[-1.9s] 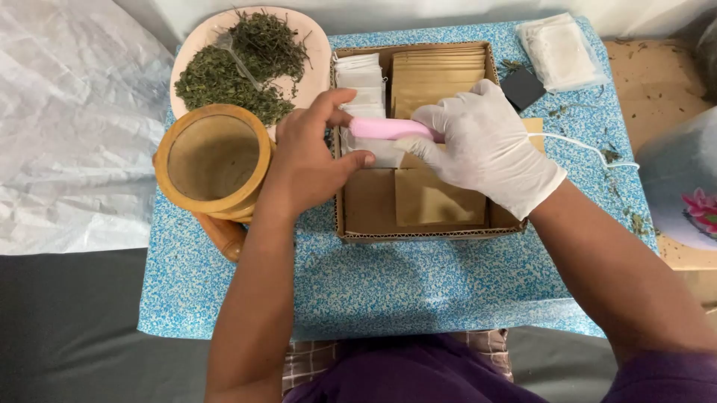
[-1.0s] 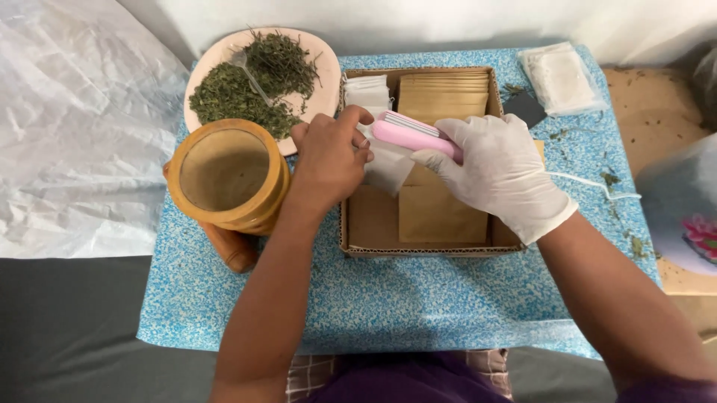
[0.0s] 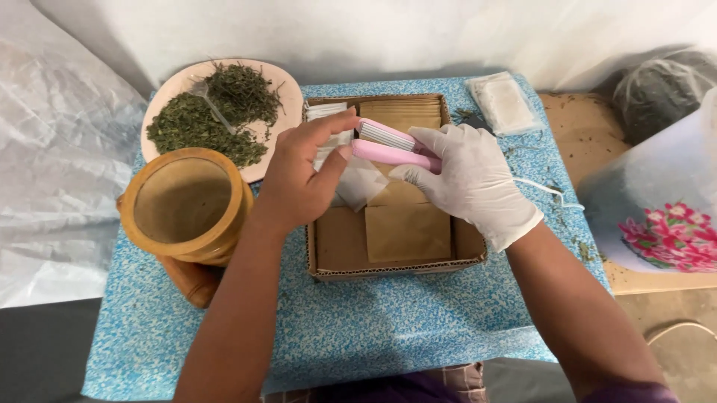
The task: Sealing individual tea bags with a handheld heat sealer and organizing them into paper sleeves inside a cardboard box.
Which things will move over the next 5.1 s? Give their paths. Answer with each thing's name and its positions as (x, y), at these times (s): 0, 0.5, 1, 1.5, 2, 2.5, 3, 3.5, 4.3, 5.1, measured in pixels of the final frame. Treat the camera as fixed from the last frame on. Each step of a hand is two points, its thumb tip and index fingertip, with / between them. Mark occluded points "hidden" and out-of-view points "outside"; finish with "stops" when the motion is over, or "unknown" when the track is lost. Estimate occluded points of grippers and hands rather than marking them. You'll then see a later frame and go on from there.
left hand: (343, 145)/(361, 119) (391, 160)/(393, 127) (383, 160)/(384, 128) (380, 162)/(382, 129) (381, 155)/(377, 126) (378, 150)/(374, 121) (377, 151)/(372, 121) (374, 154)/(368, 124) stops
right hand: (392, 175)/(408, 135) (409, 181)/(418, 134) (405, 178)/(410, 133) (401, 180)/(407, 138) (395, 177)/(407, 133) stops

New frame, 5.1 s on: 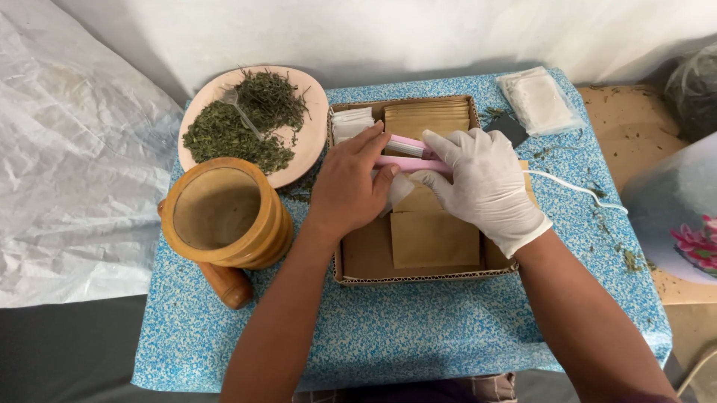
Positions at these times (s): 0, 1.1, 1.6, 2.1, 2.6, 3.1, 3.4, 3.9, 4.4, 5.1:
pink handheld heat sealer: (414, 156) (467, 150) (564, 156) (601, 188) (516, 159) (425, 157) (423, 157) (416, 161) stops
left hand: (398, 165)/(389, 134) (441, 161)/(441, 119) (523, 150)/(520, 132) (567, 162)/(570, 161) (480, 156)/(492, 127) (404, 166)/(401, 132) (404, 170)/(397, 134) (403, 172)/(390, 135) (406, 178)/(389, 137) (413, 182)/(389, 138)
right hand: (416, 180)/(425, 139) (465, 179)/(480, 131) (555, 176)/(572, 136) (584, 200)/(612, 170) (509, 179)/(525, 140) (436, 180)/(432, 137) (428, 183)/(426, 138) (429, 183)/(421, 145) stops

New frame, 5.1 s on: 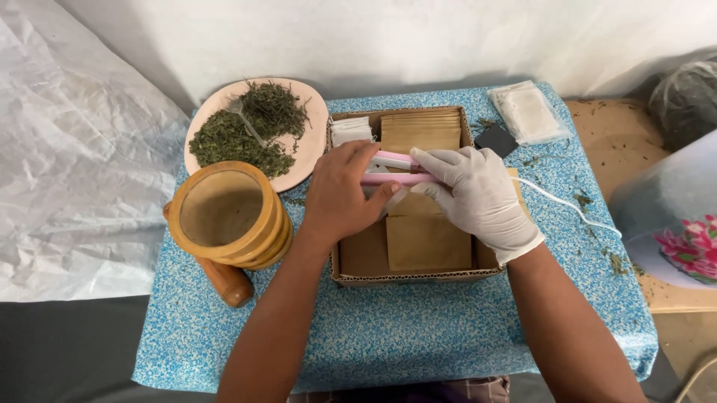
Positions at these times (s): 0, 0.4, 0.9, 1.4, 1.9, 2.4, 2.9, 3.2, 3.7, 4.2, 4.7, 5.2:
pink handheld heat sealer: (402, 170) (402, 170) (403, 170) (401, 171) (401, 169) (401, 170) (400, 171) (399, 168) (401, 155) (415, 153) (410, 159) (404, 161)
white tea bag: (395, 197) (395, 197) (395, 197) (395, 197) (395, 197) (395, 197) (395, 197) (395, 197) (395, 197) (380, 192) (373, 180) (370, 184)
left hand: (401, 186)/(379, 146) (400, 186)/(381, 146) (401, 186)/(379, 146) (397, 189)/(378, 148) (396, 187)/(379, 146) (395, 185)/(380, 147) (397, 187)/(379, 147) (393, 185)/(377, 143) (396, 180)/(369, 129) (371, 187)/(367, 142) (363, 170)/(351, 139) (366, 171)/(352, 141)
right hand: (414, 189)/(409, 154) (414, 192)/(411, 155) (413, 191)/(410, 154) (415, 191)/(411, 156) (416, 190)/(413, 155) (416, 191)/(412, 153) (414, 190)/(409, 155) (412, 187)/(406, 158) (414, 175)/(408, 139) (429, 174)/(434, 137) (423, 176)/(431, 132) (418, 173)/(424, 132)

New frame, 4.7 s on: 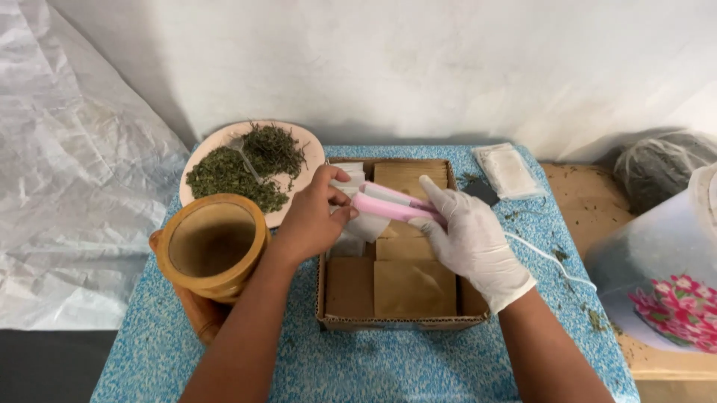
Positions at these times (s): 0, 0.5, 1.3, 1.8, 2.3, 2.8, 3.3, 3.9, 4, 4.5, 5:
pink handheld heat sealer: (401, 206) (395, 207) (390, 205) (390, 205) (393, 202) (393, 195) stops
white tea bag: (367, 222) (366, 224) (360, 220) (361, 220) (366, 214) stops
left hand: (356, 214)/(347, 184) (359, 214)/(348, 185) (356, 208)/(338, 184) (358, 210)/(341, 186) (371, 210)/(354, 177) (369, 190)/(362, 183) stops
right hand: (413, 222)/(422, 182) (409, 219)/(415, 182) (399, 223)/(410, 176) (401, 223)/(410, 178) (403, 219)/(410, 177) (403, 216)/(406, 167) (393, 211)/(401, 162) stops

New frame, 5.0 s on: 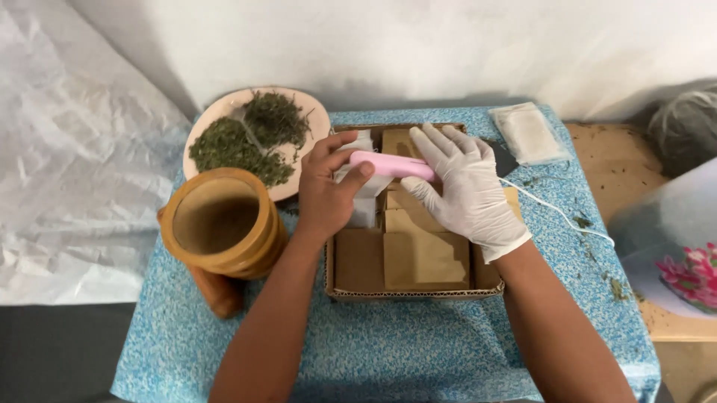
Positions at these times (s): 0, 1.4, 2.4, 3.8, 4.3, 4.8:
pink handheld heat sealer: (398, 166) (393, 166) (396, 169) (394, 158) (391, 147) (394, 149)
white tea bag: (372, 182) (371, 185) (371, 186) (369, 175) (368, 164) (369, 166)
left hand: (374, 164)/(371, 156) (372, 165)/(366, 155) (370, 165)/(367, 156) (368, 153)/(362, 143) (365, 142)/(361, 132) (367, 147)/(362, 135)
right hand: (403, 188)/(413, 131) (404, 181)/(411, 135) (404, 188)/(414, 135) (399, 175)/(407, 148) (396, 161)/(401, 138) (398, 165)/(404, 142)

